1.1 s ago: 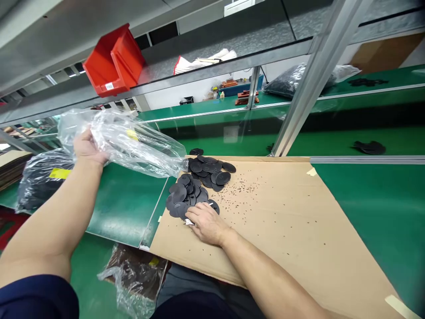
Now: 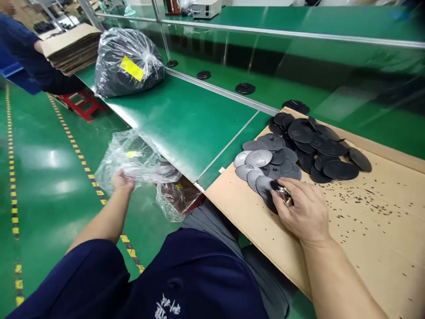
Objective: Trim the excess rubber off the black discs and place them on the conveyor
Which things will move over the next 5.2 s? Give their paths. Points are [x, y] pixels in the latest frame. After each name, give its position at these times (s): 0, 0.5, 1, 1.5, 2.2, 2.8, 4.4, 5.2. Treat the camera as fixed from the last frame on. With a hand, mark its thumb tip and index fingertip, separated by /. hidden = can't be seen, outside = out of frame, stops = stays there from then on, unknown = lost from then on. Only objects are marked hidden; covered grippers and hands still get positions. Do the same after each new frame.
clear plastic bag: [133, 161] [146, 170] [163, 182] stops
small metal clippers: [284, 193] [286, 197] [383, 208] [370, 204] [363, 204] [351, 201] outside outside
right hand: [273, 192]/[276, 181] [282, 194]/[281, 183] [367, 193]/[369, 190] [352, 193]/[357, 187] [346, 192]/[349, 185] [335, 192]/[339, 184] outside unknown

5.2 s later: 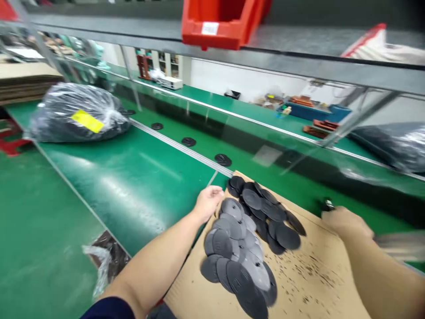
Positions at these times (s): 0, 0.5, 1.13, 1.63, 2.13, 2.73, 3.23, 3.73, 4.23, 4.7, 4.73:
small metal clippers: [330, 208] [323, 201] [332, 200] [370, 289] outside outside outside outside [362, 318] [327, 299] [327, 299]
black curved rubber piece: [324, 204] [318, 200] [330, 201] [346, 259] [371, 315] [331, 300] outside [336, 294] [339, 293] [347, 307] [348, 307]
left hand: [226, 193]/[222, 190] [226, 193]/[222, 190] [226, 193]/[222, 190] [224, 197]/[219, 191] [337, 313]/[299, 252] [308, 288]/[281, 245] [317, 301]/[298, 277] [313, 283]/[291, 259] [308, 279]/[296, 257] [312, 287]/[296, 266] [312, 287]/[297, 266]

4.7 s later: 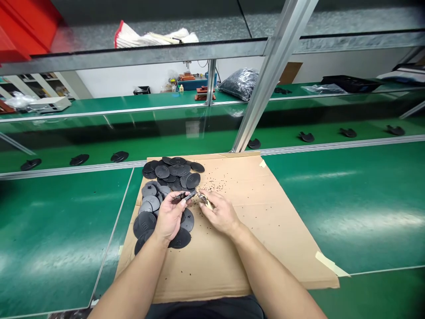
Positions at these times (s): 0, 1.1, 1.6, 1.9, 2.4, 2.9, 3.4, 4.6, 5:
small metal clippers: [205, 199] [207, 198] [199, 201] [195, 202] [194, 203] [195, 205] [211, 196] [184, 219] [190, 213]
black curved rubber piece: [182, 198] [184, 195] [181, 195] [183, 201] [184, 203] [185, 204] [182, 192] [165, 190] [168, 190]
flat black oval disc: hidden hidden hidden hidden hidden hidden [186, 222] [180, 235] [190, 220]
left hand: [186, 200]/[182, 195] [184, 196]/[180, 189] [181, 201]/[177, 187] [185, 203]/[187, 189] [186, 205]/[190, 191] [187, 206]/[191, 193] [184, 196]/[178, 190] [173, 191]/[169, 189] [174, 192]/[172, 190]
right hand: [202, 204]/[196, 191] [205, 202]/[198, 191] [202, 205]/[196, 192] [202, 208]/[195, 194] [202, 208]/[194, 195] [204, 209]/[196, 201] [204, 199]/[202, 189] [186, 225]/[181, 213] [196, 214]/[188, 211]

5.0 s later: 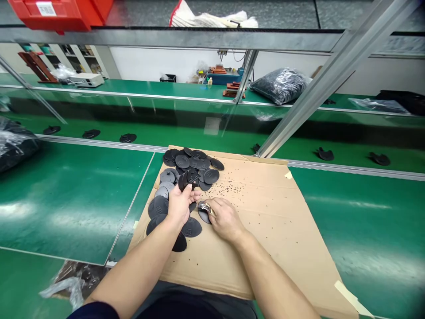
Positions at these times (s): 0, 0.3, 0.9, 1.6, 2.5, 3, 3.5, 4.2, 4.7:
small metal clippers: [205, 207] [233, 195] [233, 200] [229, 199] [229, 203] [228, 210] [234, 200] [243, 195] [250, 197]
black curved rubber piece: [188, 180] [190, 182] [203, 194] [202, 197] [207, 200] [209, 198] [200, 186] [170, 137] [170, 137]
flat black oval disc: [205, 214] [219, 196] [220, 201] [213, 198] [216, 203] [211, 199] [201, 187] [170, 137] [170, 137]
left hand: [194, 183]/[191, 181] [196, 185]/[192, 181] [209, 198]/[206, 184] [210, 198]/[206, 188] [214, 202]/[210, 191] [213, 195]/[211, 188] [202, 183]/[194, 174] [211, 144]/[209, 137] [249, 149]/[240, 143]
right hand: [211, 210]/[203, 204] [223, 195]/[224, 190] [221, 200]/[221, 196] [217, 201]/[220, 199] [216, 201]/[220, 205] [219, 206]/[214, 201] [223, 197]/[222, 192] [234, 189]/[234, 187] [242, 192]/[246, 186]

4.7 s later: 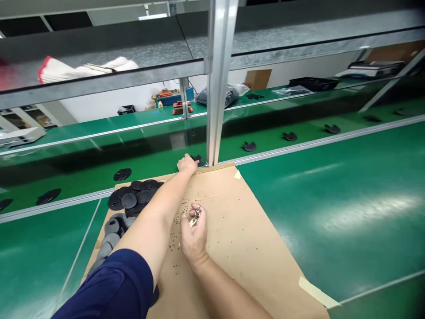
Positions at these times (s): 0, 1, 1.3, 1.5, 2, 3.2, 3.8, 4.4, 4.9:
small metal clippers: [195, 217] [168, 227] [162, 235] [162, 236] [163, 235] [154, 247] [154, 248] [151, 258] [159, 248]
black curved rubber piece: [197, 160] [98, 260] [98, 263] [98, 263] [101, 262] [113, 258] [119, 260] [102, 255] [106, 242]
flat black oval disc: [143, 288] [143, 288] [143, 288] [143, 288] [143, 288] [143, 288] [143, 288] [143, 288] [152, 255]
left hand: [198, 161]/[189, 158] [130, 231]/[130, 222] [131, 235]/[135, 225] [130, 236]/[135, 225] [132, 235]/[136, 225] [134, 232]/[140, 225] [136, 233]/[143, 227] [126, 226]/[132, 225] [124, 231]/[124, 221]
right hand: [185, 216]/[191, 206] [161, 232]/[163, 213] [159, 238]/[158, 218] [159, 238]/[158, 220] [170, 238]/[159, 224] [158, 250]/[151, 233] [159, 252]/[152, 233] [147, 263]/[149, 256] [152, 253]/[152, 253]

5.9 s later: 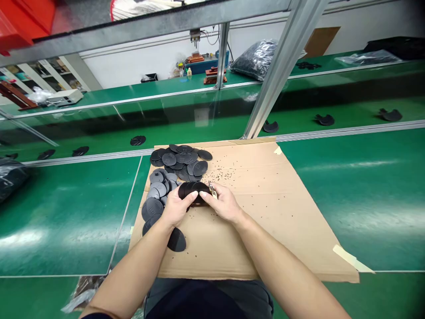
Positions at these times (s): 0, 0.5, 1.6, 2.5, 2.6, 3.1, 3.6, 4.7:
small metal clippers: [213, 191] [214, 191] [213, 187] [245, 179] [244, 179] [234, 179] [217, 185] [200, 193]
black curved rubber piece: [191, 192] [194, 190] [172, 133] [181, 138] stops
black curved rubber piece: [270, 127] [270, 127] [270, 127] [270, 127] [255, 124] [230, 119] [182, 181] [178, 191]
flat black oval disc: [200, 192] [200, 192] [174, 132] [182, 138] stops
left hand: [197, 193]/[197, 187] [197, 191]/[192, 180] [178, 136]/[177, 127] unknown
right hand: [201, 193]/[202, 193] [202, 193]/[205, 194] [207, 186]/[206, 181] [239, 171]/[237, 169] [239, 171]/[237, 169] [222, 176]/[232, 170] [205, 189]/[216, 171] [202, 195]/[196, 183]

